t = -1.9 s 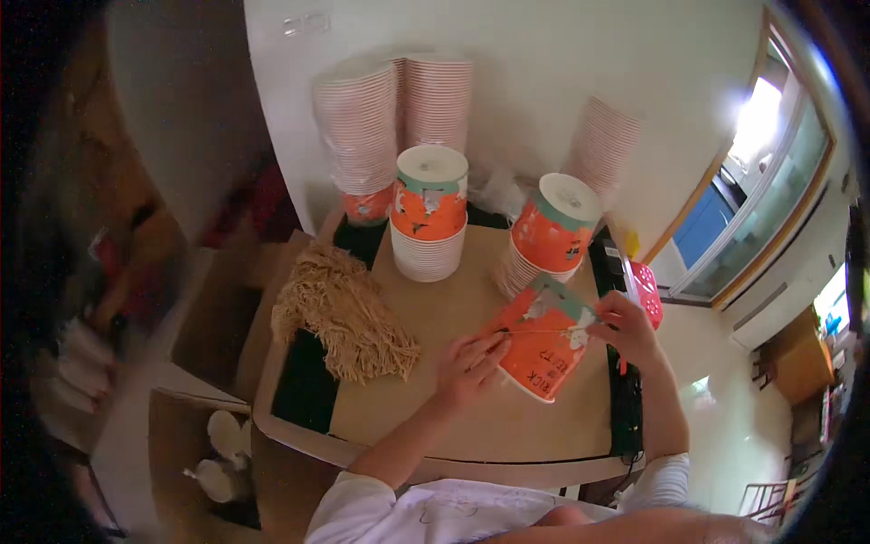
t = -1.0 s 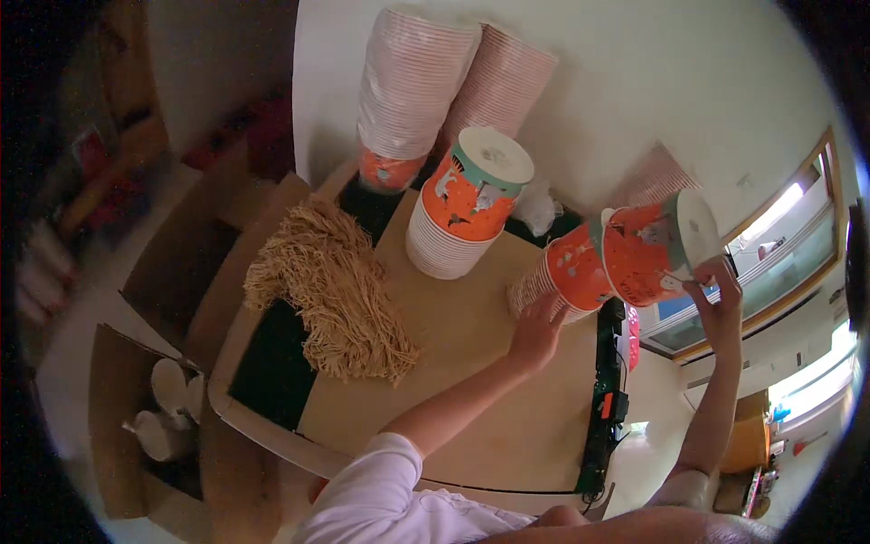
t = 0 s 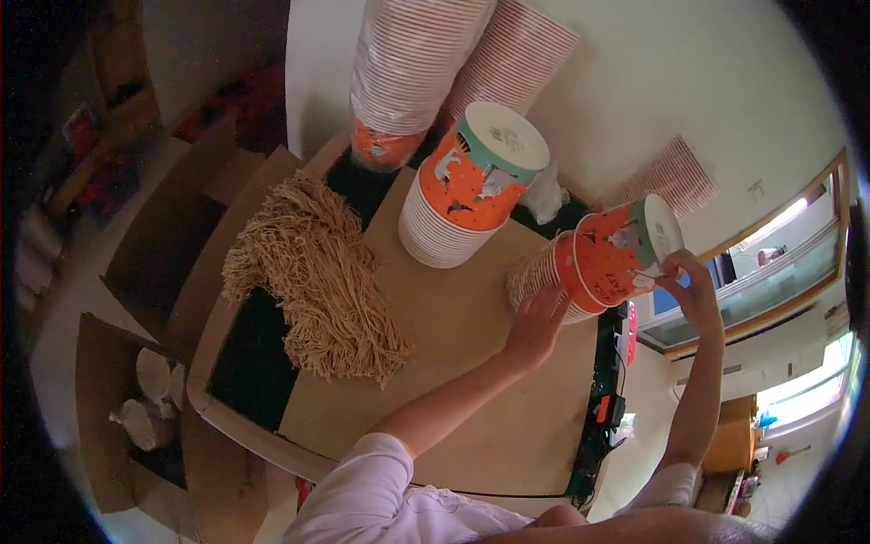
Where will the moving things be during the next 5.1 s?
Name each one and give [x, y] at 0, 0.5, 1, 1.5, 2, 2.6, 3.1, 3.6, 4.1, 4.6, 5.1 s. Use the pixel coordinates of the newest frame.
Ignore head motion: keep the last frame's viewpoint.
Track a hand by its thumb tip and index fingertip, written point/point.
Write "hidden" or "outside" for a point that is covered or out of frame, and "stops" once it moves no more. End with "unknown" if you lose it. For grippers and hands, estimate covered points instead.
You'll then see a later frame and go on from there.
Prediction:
orange and green paper bucket: [624, 252] [619, 252] [613, 252] [612, 254] [604, 255] [608, 255] [606, 257] [607, 253] [602, 262] stops
left hand: [553, 324]/[567, 295] [553, 324]/[567, 296] [551, 279]/[541, 259] [545, 268]/[540, 266] [538, 268]/[539, 268] [524, 247]/[519, 234] [536, 245]/[530, 242] [536, 237]/[535, 235] [548, 235]/[545, 234] [544, 242]/[539, 236] [542, 241]/[542, 237]
right hand: [661, 284]/[672, 271] [668, 274]/[672, 268] [657, 275]/[662, 269] [656, 280]/[660, 271] [644, 281]/[647, 270] [664, 274]/[667, 267] [554, 234]/[550, 226] [553, 231]/[551, 226] [608, 234]/[607, 203] [597, 243]/[599, 210] [589, 236]/[596, 211]

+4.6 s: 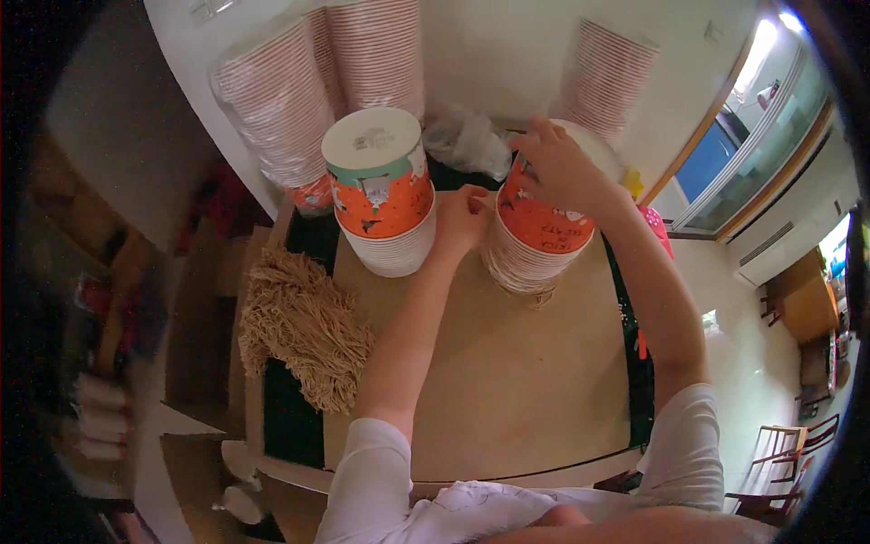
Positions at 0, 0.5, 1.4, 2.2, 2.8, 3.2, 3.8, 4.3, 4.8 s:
orange and green paper bucket: [552, 193] [550, 193] [554, 192] [527, 186] [529, 185] [551, 188] stops
left hand: [487, 204]/[482, 199] [485, 204]/[484, 199] [489, 206]/[491, 200] [469, 205]/[469, 196] [493, 174]/[492, 146] [574, 206]/[586, 183] stops
right hand: [531, 181]/[515, 145] [517, 178]/[512, 148] [523, 177]/[522, 145] [582, 210]/[581, 208] stops

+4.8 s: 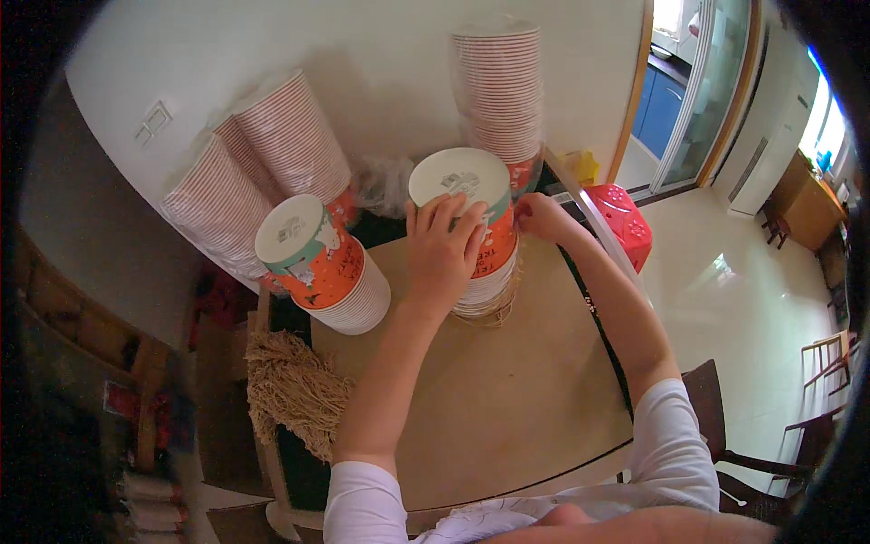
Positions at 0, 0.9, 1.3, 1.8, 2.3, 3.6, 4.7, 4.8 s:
orange and green paper bucket: [310, 252] [310, 252] [310, 252] [310, 252] [310, 252] [238, 237] [442, 452] [442, 452]
right hand: [518, 222]/[519, 215] [524, 218]/[522, 215] [520, 215]/[516, 207] [518, 247]/[517, 246] [469, 314]/[474, 308] [285, 229]/[274, 212] [547, 398]/[541, 389] [553, 401]/[547, 392]

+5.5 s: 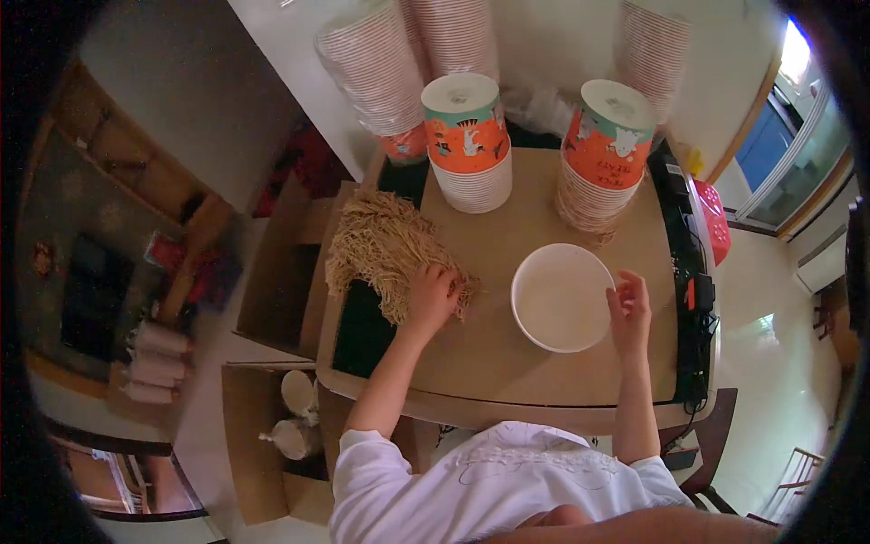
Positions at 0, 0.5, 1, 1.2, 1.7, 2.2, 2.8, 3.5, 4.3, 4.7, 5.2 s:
orange and green paper bucket: [563, 298] [563, 298] [563, 298] [563, 298] [563, 298] [579, 323] [574, 327] [586, 323] [596, 327] [598, 353] [601, 361]
tan twine strand: hidden hidden [532, 389] [538, 378] [557, 342] [542, 276] [540, 284] [541, 288] [536, 299] [563, 299] [566, 309]
left hand: [457, 288]/[455, 278] [459, 289]/[456, 283] [529, 414]/[529, 405] [542, 424]/[543, 415] [536, 301]/[531, 291] [538, 288]/[545, 278] [522, 274]/[529, 266] [541, 289]/[555, 280] [543, 284]/[545, 287] [554, 288]/[559, 290] [543, 315]/[545, 301]
right hand: [612, 293]/[619, 276] [618, 357]/[621, 349] [560, 395]/[563, 384] [539, 405]/[530, 379] [581, 369]/[580, 364] [714, 334]/[713, 330] [563, 295]/[564, 300] [554, 290]/[554, 297] [542, 267]/[545, 262] [560, 297]/[572, 296] [570, 298]/[577, 298]

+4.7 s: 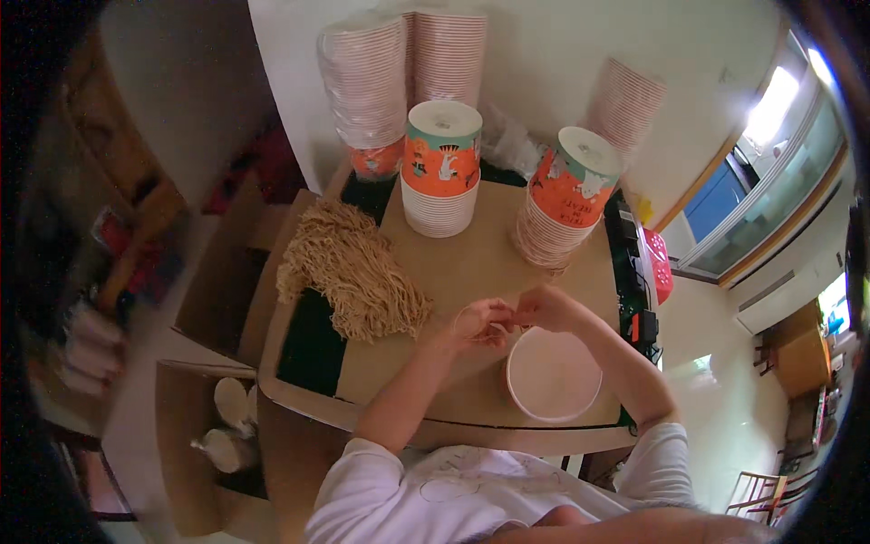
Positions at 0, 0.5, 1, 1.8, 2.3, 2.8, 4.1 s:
orange and green paper bucket: [553, 373] [557, 378] [545, 383] [541, 387] stops
tan twine strand: [517, 324] [519, 333] [469, 332] [465, 330] [461, 330] stops
left hand: [508, 313]/[512, 315] [498, 337]/[501, 324] [523, 328]/[521, 329] [529, 334]/[527, 332] [520, 324]/[525, 331] [516, 323]/[523, 330] [517, 330]/[516, 330]
right hand: [514, 321]/[525, 322] [524, 323]/[530, 324] [535, 326]/[534, 322] [535, 319]/[535, 321] [536, 325]/[537, 325] [532, 334]/[534, 331] [524, 329]/[527, 326]

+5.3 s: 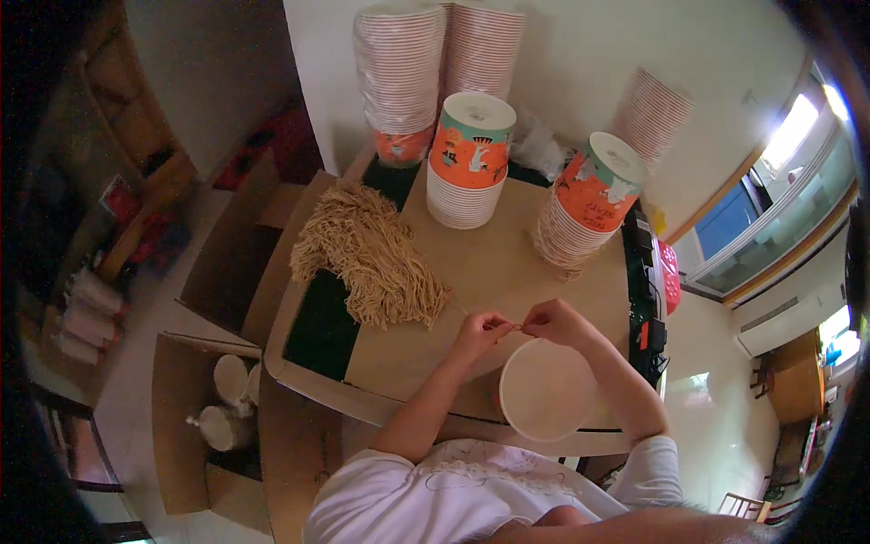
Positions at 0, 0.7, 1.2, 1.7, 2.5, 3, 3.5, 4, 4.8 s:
orange and green paper bucket: [546, 389] [546, 390] [547, 392] [547, 391] [545, 392] [541, 392] [537, 399] [532, 412] [531, 410]
tan twine strand: [464, 314] [462, 316] [460, 313] [458, 313] [472, 325] [477, 323] [472, 322] [528, 321] [497, 314]
left hand: [511, 324]/[511, 326] [515, 332]/[517, 328] [507, 324]/[509, 327] [506, 325]/[508, 327] [528, 316]/[529, 319] [526, 324]/[528, 328] [526, 321]/[522, 321] [515, 306]/[512, 309] [534, 361]/[535, 357]
right hand: [525, 330]/[527, 330] [527, 330]/[531, 332] [520, 330]/[527, 328] [522, 325]/[526, 325] [540, 323]/[537, 315] [543, 324]/[544, 319] [541, 342]/[540, 337] [548, 357]/[546, 354] [547, 358]/[544, 353]

